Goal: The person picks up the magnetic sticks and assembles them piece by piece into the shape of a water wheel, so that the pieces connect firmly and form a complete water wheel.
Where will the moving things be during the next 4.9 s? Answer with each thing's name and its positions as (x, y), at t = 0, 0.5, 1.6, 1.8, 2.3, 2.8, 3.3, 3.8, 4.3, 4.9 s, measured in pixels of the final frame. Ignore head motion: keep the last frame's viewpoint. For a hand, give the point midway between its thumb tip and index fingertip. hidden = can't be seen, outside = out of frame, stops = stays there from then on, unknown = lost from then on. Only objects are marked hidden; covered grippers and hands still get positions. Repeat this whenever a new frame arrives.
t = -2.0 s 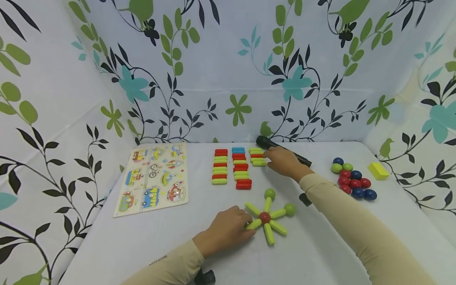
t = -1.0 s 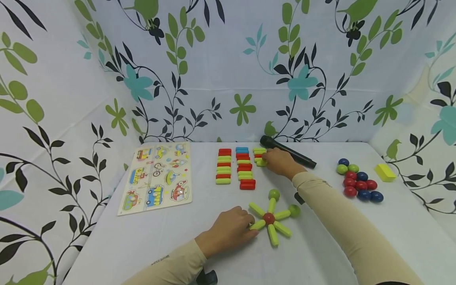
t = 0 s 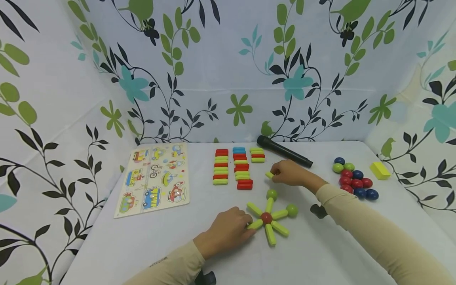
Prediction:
lime green magnetic stick: (271, 176) (281, 193) (280, 202) (281, 202) (279, 202) (279, 202) (273, 199) stops
red magnetic ball: (346, 189) (346, 189) (346, 189) (346, 189) (346, 189) (346, 189) (347, 189) (343, 189) (302, 216) (297, 221)
left hand: (250, 228) (249, 228) (249, 228) (250, 228) (250, 213) (248, 210) (246, 215) (245, 217) (245, 218) (245, 221)
right hand: (268, 177) (277, 194) (277, 203) (276, 203) (274, 202) (283, 192) (340, 188) (335, 191) (298, 214) (291, 221)

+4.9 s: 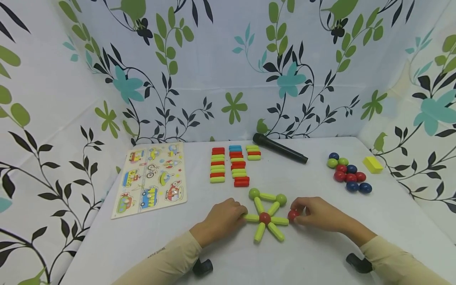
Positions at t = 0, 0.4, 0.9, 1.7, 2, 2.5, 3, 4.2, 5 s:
left hand: (242, 217) (242, 220) (242, 221) (242, 222) (242, 222) (243, 222) (242, 222) (242, 223) (245, 228)
right hand: (287, 216) (288, 221) (288, 218) (287, 213) (287, 213) (285, 213) (281, 217) (285, 196) (253, 157)

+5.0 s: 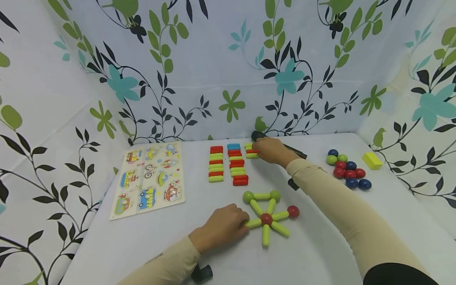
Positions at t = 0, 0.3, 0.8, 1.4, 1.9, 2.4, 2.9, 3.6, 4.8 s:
lime green magnetic stick: (261, 196) (261, 196) (261, 196) (261, 196) (261, 196) (261, 196) (261, 196) (261, 196) (253, 205)
lime green magnetic stick: (252, 156) (250, 156) (250, 159) (259, 159) (289, 186) (286, 203) (285, 207) (285, 206) (276, 201)
left hand: (244, 227) (244, 227) (244, 226) (244, 227) (244, 226) (243, 226) (243, 226) (244, 225) (241, 213)
right hand: (252, 155) (246, 156) (246, 158) (255, 163) (281, 185) (278, 200) (277, 205) (277, 205) (284, 206)

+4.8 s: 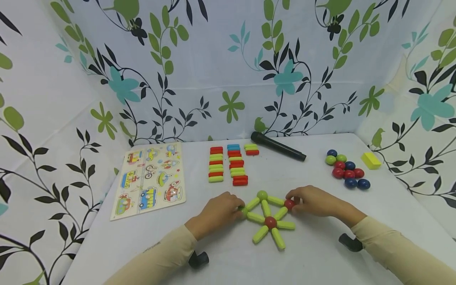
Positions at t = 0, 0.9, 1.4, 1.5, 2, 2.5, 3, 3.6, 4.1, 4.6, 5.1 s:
lime green magnetic stick: (252, 204) (246, 220) stops
red magnetic ball: (289, 203) (265, 193) stops
lime green magnetic stick: (276, 200) (255, 201) stops
blue magnetic ball: (363, 184) (363, 184) (363, 184) (363, 184) (363, 185) (361, 175) (290, 190) (284, 197) stops
left hand: (240, 213) (246, 234) (245, 223) stops
right hand: (284, 206) (276, 180) (355, 161) (356, 164) (360, 186) (349, 175) (287, 190) (280, 196) (278, 200) (276, 207) (278, 205)

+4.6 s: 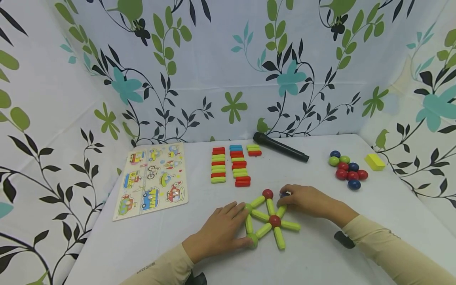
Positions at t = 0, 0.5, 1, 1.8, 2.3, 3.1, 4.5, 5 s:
red magnetic stick: (255, 154) (255, 154) (255, 154) (253, 154) (253, 154) (252, 155) (277, 192) (281, 199)
right hand: (279, 208) (281, 206) (279, 195) (251, 155) (250, 158) (249, 157) (272, 191) (275, 199)

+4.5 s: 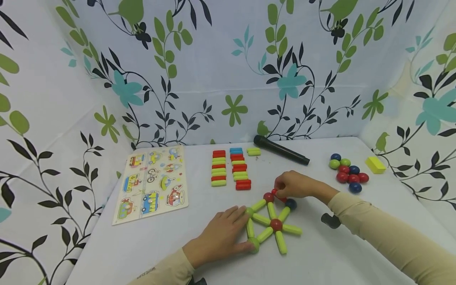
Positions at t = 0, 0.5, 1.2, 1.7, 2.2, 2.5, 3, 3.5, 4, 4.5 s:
lime green magnetic stick: (250, 228) (250, 228) (250, 228) (250, 228) (250, 234) (252, 242) stops
red magnetic ball: (269, 197) (269, 197) (269, 197) (268, 197) (261, 198) (252, 202) stops
lime green magnetic stick: (259, 205) (259, 205) (259, 205) (259, 205) (254, 208) (248, 214) stops
blue magnetic ball: (291, 204) (291, 204) (291, 204) (297, 208) (290, 204) (278, 199) stops
red magnetic stick: (278, 195) (282, 202) (282, 202) (282, 202) (276, 202) (265, 201) stops
red magnetic ball: (342, 177) (342, 177) (342, 177) (343, 176) (341, 177) (341, 176) (305, 204) (298, 215) stops
left hand: (249, 230) (249, 230) (250, 230) (244, 217) (242, 221) (241, 229) stops
right hand: (273, 194) (276, 202) (294, 180) (334, 177) (335, 178) (334, 178) (301, 203) (293, 215) (277, 171) (253, 154)

